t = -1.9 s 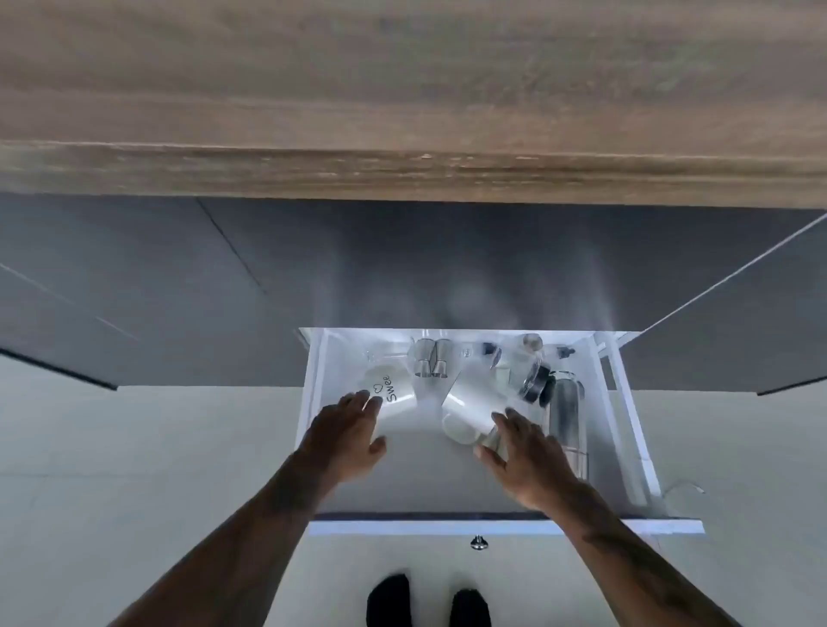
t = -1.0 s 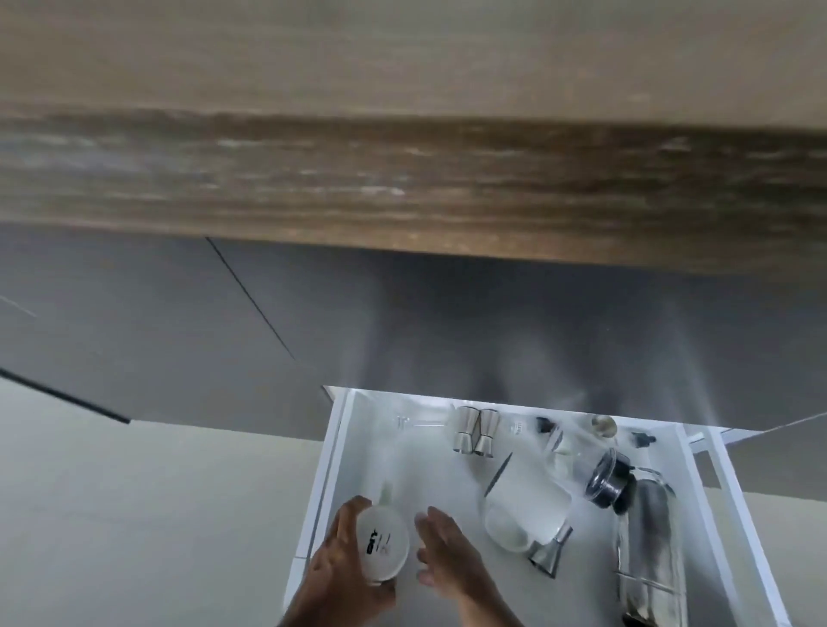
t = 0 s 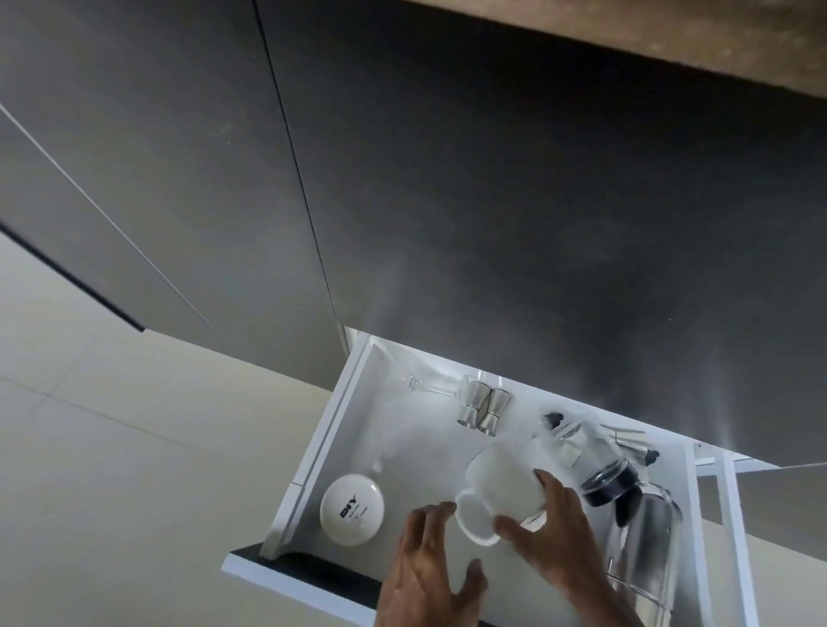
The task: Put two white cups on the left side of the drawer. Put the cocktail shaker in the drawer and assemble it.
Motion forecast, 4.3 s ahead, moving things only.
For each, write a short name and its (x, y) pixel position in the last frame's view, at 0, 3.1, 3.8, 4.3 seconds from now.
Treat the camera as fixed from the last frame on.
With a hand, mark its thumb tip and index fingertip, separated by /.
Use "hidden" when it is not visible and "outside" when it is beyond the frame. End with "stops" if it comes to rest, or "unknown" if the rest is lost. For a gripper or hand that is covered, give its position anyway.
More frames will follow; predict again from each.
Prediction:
white mug: (504, 485) (407, 558) stops
steel cocktail shaker: (645, 556) (397, 396) (384, 398) (370, 411)
clear stemmed glass: (434, 387) hidden hidden (556, 546)
left hand: (486, 580)/(465, 502) (411, 408)/(379, 387) (396, 424)/(369, 369) (435, 515)/(415, 484)
right hand: (496, 529)/(529, 482) (445, 385)/(437, 428) (438, 415)/(441, 403) (563, 566)/(548, 548)

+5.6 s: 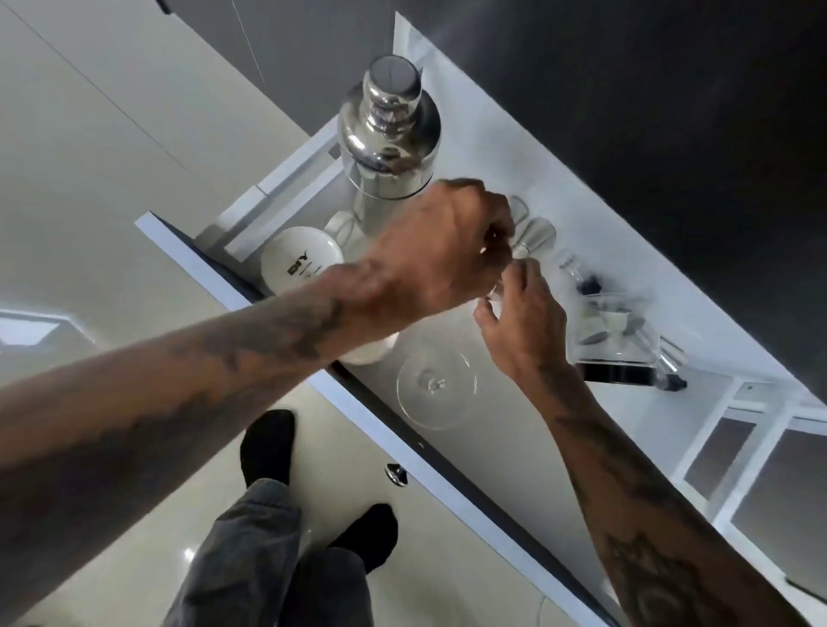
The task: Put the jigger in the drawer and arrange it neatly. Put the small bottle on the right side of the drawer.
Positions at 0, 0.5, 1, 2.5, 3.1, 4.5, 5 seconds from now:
steel jigger: (498, 292) (481, 367) (463, 449) stops
steel jigger: (516, 211) (534, 244) (554, 281) (478, 469) stops
steel jigger: (534, 238) (534, 238) (534, 238) (539, 244) (511, 410) (470, 407) (470, 407)
glass jar with black lid: (615, 340) (615, 340) (615, 340) (615, 340) (615, 340) (640, 572) (661, 568)
small dropper bottle: (579, 274) (579, 274) (579, 274) (579, 274) (579, 274) (579, 274) (597, 292)

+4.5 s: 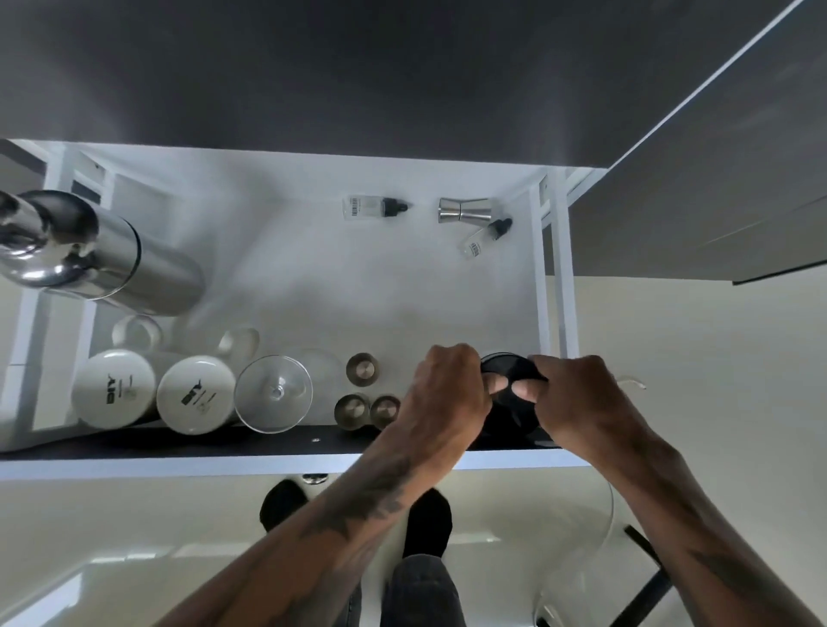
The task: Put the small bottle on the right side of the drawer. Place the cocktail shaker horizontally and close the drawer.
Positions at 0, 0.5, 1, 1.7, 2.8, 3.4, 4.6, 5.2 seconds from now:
steel cocktail shaker: (93, 251) (93, 251) (93, 251) (93, 251) (93, 251) (93, 251) (93, 251) (175, 248)
steel jigger: (465, 211) (458, 211) (427, 288) (398, 381) (405, 387) (406, 382) (384, 380) (384, 380)
small dropper bottle: (375, 207) (385, 206) (341, 203) (377, 275) (471, 329) stops
small dropper bottle: (485, 238) (485, 238) (485, 238) (485, 238) (504, 326) stops
left hand: (501, 369)/(479, 386) (372, 222)/(371, 207) (345, 237)/(337, 205) (374, 306)/(379, 278) (460, 345)/(472, 316) (366, 365)/(365, 367) (132, 419)/(117, 367) (191, 289)/(143, 176)
right hand: (520, 384)/(524, 385) (477, 230)/(472, 197) (429, 294)/(429, 269) (416, 380)/(380, 348) (499, 337)/(490, 313) (419, 376)/(412, 357) (445, 380)/(467, 366) (33, 210)/(112, 148)

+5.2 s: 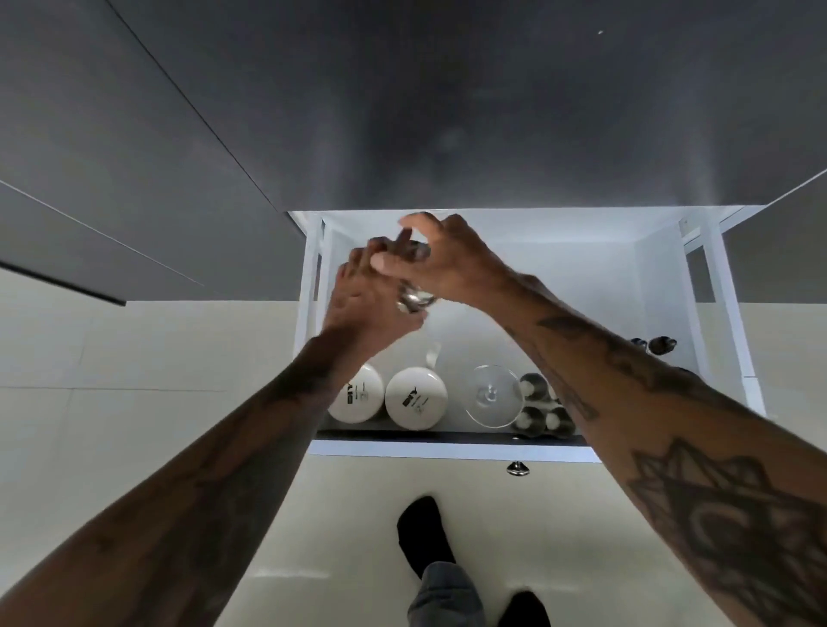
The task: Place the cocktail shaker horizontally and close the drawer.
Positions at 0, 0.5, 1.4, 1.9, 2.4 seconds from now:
steel cocktail shaker: (411, 282) (412, 318) (413, 316) (413, 316) hidden
white drawer with dark front: (514, 336) (514, 336) (507, 337) (505, 277) (500, 227)
left hand: (422, 313)/(400, 231) (366, 329)/(366, 306) (447, 489)/(405, 425) (443, 407)/(410, 344) (443, 362)/(432, 299)
right hand: (371, 258)/(395, 214) (471, 308)/(456, 292) (618, 482)/(644, 422) (609, 397)/(640, 338) (587, 333)/(615, 276)

